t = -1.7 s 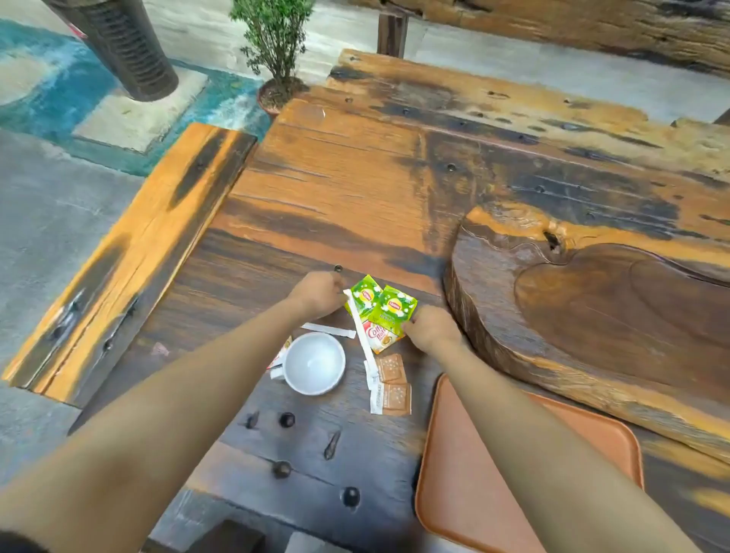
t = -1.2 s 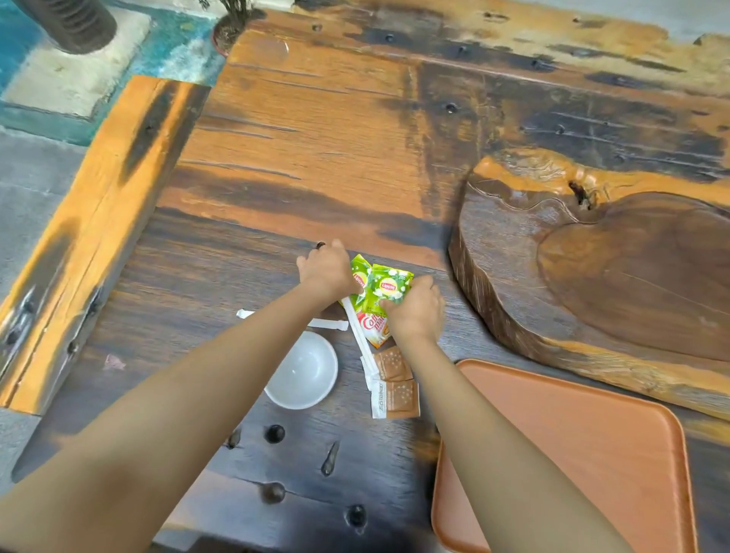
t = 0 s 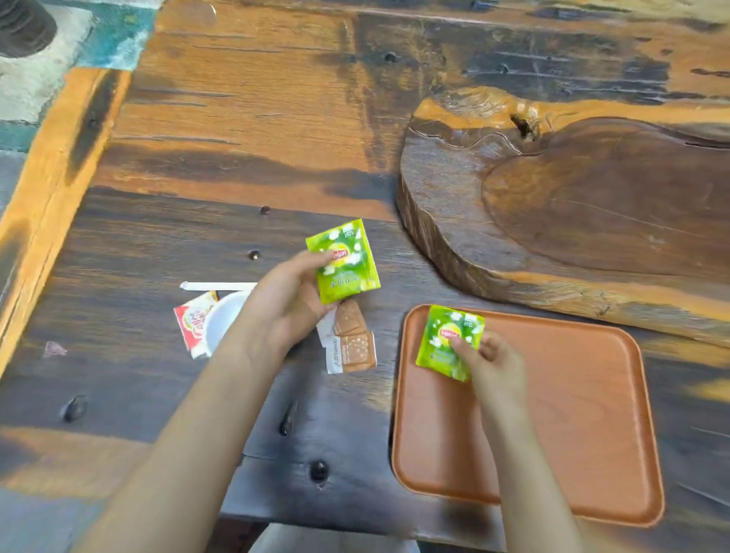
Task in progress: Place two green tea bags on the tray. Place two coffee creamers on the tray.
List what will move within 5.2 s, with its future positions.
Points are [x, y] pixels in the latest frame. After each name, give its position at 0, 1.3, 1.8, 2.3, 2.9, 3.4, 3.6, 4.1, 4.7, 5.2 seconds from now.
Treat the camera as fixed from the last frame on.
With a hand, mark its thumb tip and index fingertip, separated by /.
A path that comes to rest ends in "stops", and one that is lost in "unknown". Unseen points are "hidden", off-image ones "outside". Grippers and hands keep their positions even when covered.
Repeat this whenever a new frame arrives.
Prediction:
green Lipton tea bag: [343, 261] [439, 349] [475, 343] [481, 349] [478, 346] [476, 343] [474, 343] [474, 343] [484, 346] [484, 346]
green Lipton tea bag: [448, 342] hidden [433, 332] [437, 337] stops
left hand: [339, 254]/[351, 240] [437, 354]/[438, 335] [448, 367]/[444, 347] [447, 365]/[441, 345] [445, 364]/[441, 344] [448, 364]/[440, 345] [447, 364]/[441, 345] [414, 330]/[413, 315] [199, 326]/[190, 293] [203, 312]/[193, 306]
right hand: [448, 338]/[457, 343] [456, 359]/[467, 348] [491, 350]/[502, 347] [500, 353]/[513, 354] [493, 349]/[499, 327] [463, 361]/[464, 332] [461, 363]/[465, 332] [466, 335]/[456, 318] [311, 277]/[326, 247] [319, 281]/[334, 251]

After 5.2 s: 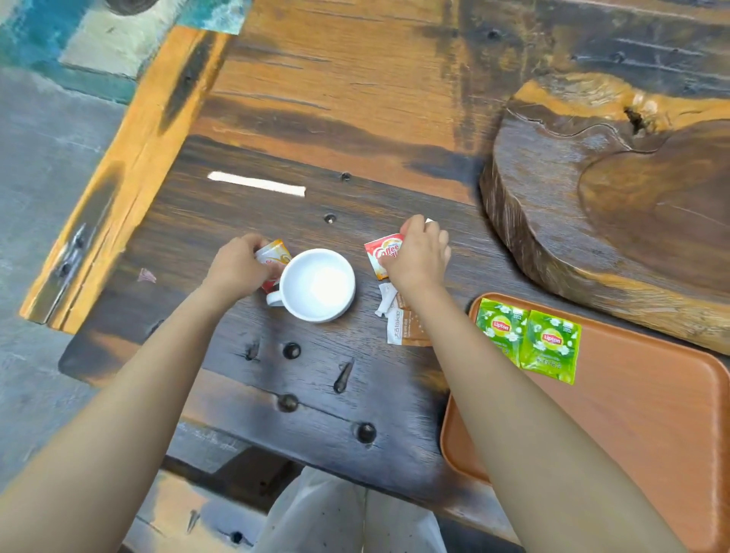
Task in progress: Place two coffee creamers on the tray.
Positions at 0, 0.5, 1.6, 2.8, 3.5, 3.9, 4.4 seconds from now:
Coffee-mate creamer packet: [384, 253] [407, 243] [481, 397] [486, 395] stops
Coffee-mate creamer packet: [271, 262] [294, 202] [463, 358] [556, 420] [542, 411] [589, 432] [551, 417]
left hand: [278, 264]/[270, 257] [295, 203]/[297, 185] [453, 354]/[454, 324] [489, 450]/[485, 400] [486, 439]/[491, 390] stops
right hand: [388, 253]/[408, 226] [411, 236]/[420, 233] [484, 413]/[500, 382] [567, 422]/[572, 416] [537, 422]/[546, 389] [593, 456]/[557, 404] [547, 418]/[543, 398]

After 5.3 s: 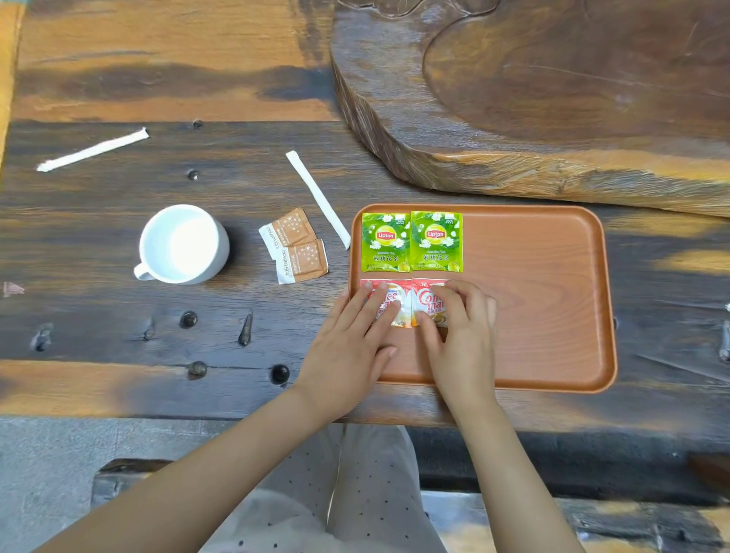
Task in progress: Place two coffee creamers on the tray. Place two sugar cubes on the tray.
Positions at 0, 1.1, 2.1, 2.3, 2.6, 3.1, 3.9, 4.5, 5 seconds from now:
brown sugar packet: [302, 261] [292, 264] [385, 357] [388, 354] [381, 355] [381, 363] [392, 351] stops
brown sugar packet: [287, 230] [296, 228] [309, 269] [316, 287] [327, 304] [357, 323] [435, 350] [431, 351] [425, 359]
left hand: [390, 345]/[388, 306] [281, 230]/[280, 207] [300, 277]/[311, 263] [306, 294]/[318, 278] [317, 309]/[330, 295] [350, 326]/[364, 320] [376, 379]/[397, 357] [389, 398]/[390, 368] [392, 418]/[393, 375]
right hand: [422, 313]/[434, 290] [305, 244]/[305, 223] [396, 354]/[392, 348] [401, 349]/[395, 336] [399, 356]/[389, 344] [393, 341]/[378, 326] [449, 350]/[458, 351] [437, 378]/[429, 359] [432, 367]/[415, 342]

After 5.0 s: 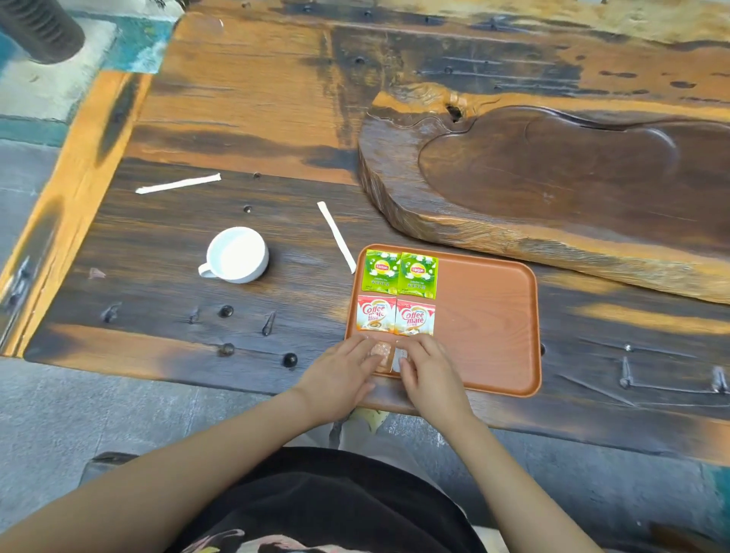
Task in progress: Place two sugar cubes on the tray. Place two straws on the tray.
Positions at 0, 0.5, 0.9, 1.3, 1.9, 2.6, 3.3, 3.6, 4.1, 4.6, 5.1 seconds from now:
white paper-wrapped straw: [336, 236] [336, 236] [327, 213] [327, 231] [334, 267] [431, 256] [465, 336] [464, 335] stops
white paper-wrapped straw: [178, 184] [178, 184] [178, 184] [177, 182] [209, 178] [366, 215] [394, 300] [398, 312] [449, 322] [505, 333] [504, 334]
left hand: [372, 395]/[376, 366] [259, 246]/[268, 243] [196, 209]/[196, 189] [193, 185]/[193, 174] [206, 176]/[211, 178] [382, 201]/[390, 195] [395, 273]/[400, 270] [398, 284]/[404, 281] [442, 294]/[445, 288] [386, 287]/[387, 276] [349, 313]/[350, 308]
right hand: [405, 359]/[395, 342] [328, 242]/[337, 245] [322, 213]/[328, 204] [320, 216]/[328, 214] [313, 218]/[322, 222] [448, 208]/[449, 206] [485, 295]/[483, 286] [466, 333]/[461, 313] [444, 318]/[440, 326] [494, 328]/[496, 330] [500, 337]/[500, 335]

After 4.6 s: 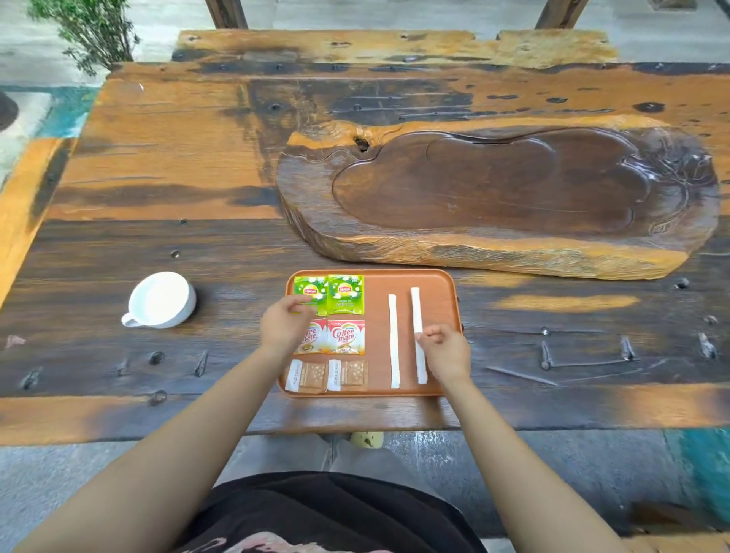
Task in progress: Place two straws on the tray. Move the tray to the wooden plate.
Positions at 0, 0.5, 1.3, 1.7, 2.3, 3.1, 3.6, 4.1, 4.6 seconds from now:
white paper-wrapped straw: [419, 335] [422, 337] [456, 179] stops
left hand: [309, 310]/[311, 299] [281, 341]/[284, 335] [281, 340]/[286, 335] [280, 349]/[287, 336] [279, 292]/[285, 277] [289, 165]/[297, 157] [325, 184]/[328, 179] [339, 187]/[342, 182] [309, 167]/[309, 169]
right hand: [418, 333]/[420, 334] [427, 341]/[427, 339] [462, 338]/[466, 339] [459, 345]/[460, 343] [483, 295]/[483, 293] [477, 156]/[476, 157] [489, 175]/[489, 179] [501, 181]/[501, 185] [471, 152]/[491, 156]

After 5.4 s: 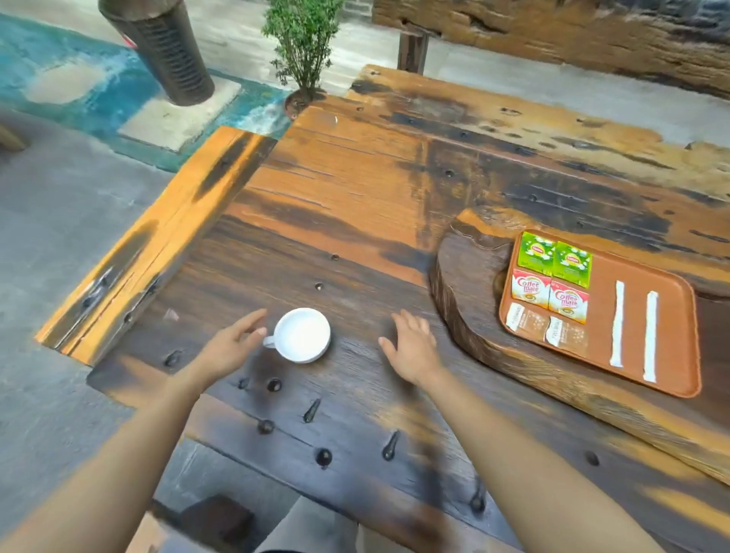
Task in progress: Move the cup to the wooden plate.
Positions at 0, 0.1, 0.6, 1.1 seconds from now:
white cup: [302, 335] [302, 335] [303, 335] [373, 274]
left hand: [266, 330]/[267, 310] [265, 345]/[269, 327] [274, 342]/[279, 344] [341, 283]/[346, 285]
right hand: [383, 336]/[394, 311] [388, 348]/[401, 320] [399, 365]/[407, 334] [399, 364]/[407, 335]

